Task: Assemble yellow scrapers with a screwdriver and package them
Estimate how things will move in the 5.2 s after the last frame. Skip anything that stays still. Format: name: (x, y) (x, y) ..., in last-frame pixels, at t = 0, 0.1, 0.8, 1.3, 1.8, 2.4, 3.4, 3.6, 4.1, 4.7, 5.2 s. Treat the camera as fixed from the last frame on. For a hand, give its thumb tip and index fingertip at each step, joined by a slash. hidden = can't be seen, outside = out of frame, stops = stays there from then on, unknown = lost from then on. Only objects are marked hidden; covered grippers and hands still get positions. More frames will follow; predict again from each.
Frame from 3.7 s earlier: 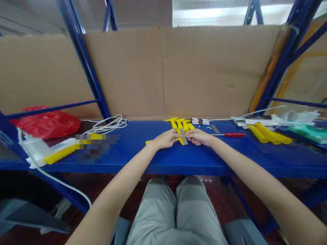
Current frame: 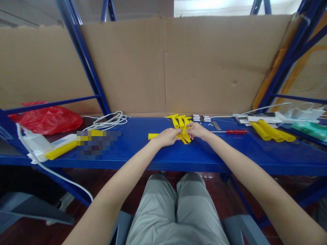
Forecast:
yellow scraper handle: (167, 137) (167, 137) (167, 137) (167, 137) (167, 136) (164, 130) (166, 132) (165, 133) (165, 135) stops
yellow blade clamp plate: (186, 135) (186, 135) (185, 137) (185, 137) (185, 137) (179, 122) (181, 124) (181, 125) (182, 129) (178, 126) (181, 128)
left hand: (179, 138)/(181, 135) (179, 138)/(181, 135) (179, 138)/(183, 136) (179, 138)/(182, 138) (179, 138)/(182, 137) (175, 126)/(178, 126) (174, 127)/(177, 121) (174, 128)/(178, 122) (177, 132)/(181, 126) (171, 131)/(174, 123) (175, 131)/(178, 126)
right hand: (186, 131)/(183, 127) (185, 131)/(183, 127) (184, 133)/(182, 131) (183, 131)/(183, 133) (185, 130)/(183, 130) (182, 125)/(182, 128) (183, 127)/(184, 129) (182, 129)/(183, 130) (206, 122)/(204, 121) (204, 125)/(199, 123) (203, 124)/(202, 123)

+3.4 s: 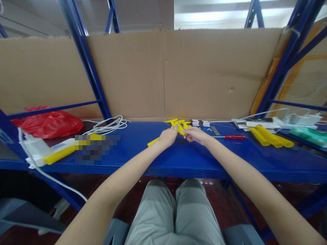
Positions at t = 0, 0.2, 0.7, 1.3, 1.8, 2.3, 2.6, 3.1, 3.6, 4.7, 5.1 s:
yellow blade clamp plate: (180, 129) (180, 130) (181, 134) (177, 131) (180, 133) (184, 137) (185, 137) (185, 139) stops
left hand: (174, 132)/(177, 126) (173, 133)/(177, 127) (176, 137)/(180, 131) (170, 136)/(174, 128) (174, 136)/(177, 131) (178, 139)/(183, 134) (179, 139)/(183, 135) stops
right hand: (182, 132)/(183, 134) (181, 133)/(183, 135) (205, 127)/(203, 126) (203, 129)/(199, 128) (202, 129)/(202, 128) (189, 126)/(189, 128) (183, 131)/(184, 132) (184, 132)/(184, 132) (183, 132)/(184, 133) (186, 132)/(186, 134) (186, 131)/(185, 132)

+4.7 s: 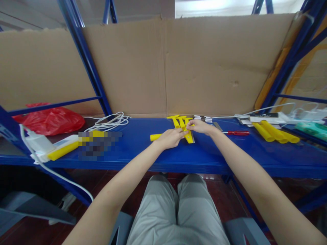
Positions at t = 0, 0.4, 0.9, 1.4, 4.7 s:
yellow blade clamp plate: (189, 137) (188, 136) (186, 132) (184, 132) (179, 126)
left hand: (182, 136)/(187, 133) (182, 136)/(187, 131) (180, 134)/(184, 129) (176, 132)/(181, 126) (180, 131)/(182, 128)
right hand: (188, 128)/(187, 130) (188, 127)/(187, 128) (185, 128)/(185, 126) (182, 128)/(180, 127) (207, 128)/(206, 127)

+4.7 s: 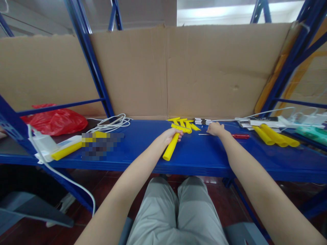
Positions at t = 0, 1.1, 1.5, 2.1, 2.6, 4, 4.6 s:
right hand: (208, 130)/(207, 130) (207, 131)/(207, 131) (197, 126)/(199, 128) (185, 130)/(187, 129) (186, 130)/(187, 129) (186, 128)/(188, 126) (185, 130)/(186, 129)

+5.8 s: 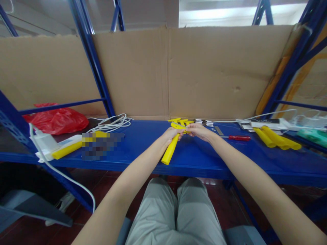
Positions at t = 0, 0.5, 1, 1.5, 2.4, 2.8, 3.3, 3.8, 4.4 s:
yellow scraper handle: (173, 144) (173, 144) (172, 144) (172, 143) (170, 142) (171, 143) (171, 142) (172, 142) (165, 142)
yellow blade clamp plate: (179, 127) (179, 127) (178, 125) (176, 126) (171, 125) stops
red-handled screwdriver: (230, 137) (230, 137) (230, 137) (224, 131) (212, 120) (211, 122) (211, 122) (211, 120) (207, 121)
left hand: (185, 131)/(184, 129) (185, 129)/(184, 128) (184, 129)/(184, 128) (182, 128)/(181, 128) (179, 125)/(176, 126) (179, 127)/(177, 125) (178, 128)/(177, 127) (177, 128)/(176, 127) (175, 127)/(174, 128)
right hand: (184, 131)/(186, 131) (184, 130)/(186, 129) (209, 126)/(211, 126) unknown

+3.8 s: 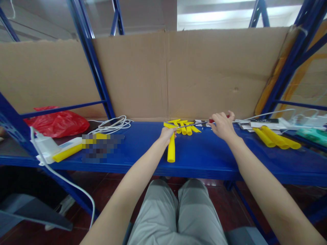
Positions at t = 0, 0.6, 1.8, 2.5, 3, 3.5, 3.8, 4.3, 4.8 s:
yellow scraper handle: (172, 144) (166, 143) (161, 143) stops
red-handled screwdriver: (210, 121) (207, 122) (199, 132) (199, 132) (198, 133) stops
left hand: (177, 129)/(176, 128) (174, 128)/(174, 129) (168, 133)/(169, 134) (167, 133)/(167, 135) stops
right hand: (209, 122)/(209, 122) (206, 123)/(206, 123) (200, 133)/(200, 131) (199, 133)/(200, 131) (199, 134)/(199, 131) (201, 134)/(200, 131) (199, 134)/(199, 134) stops

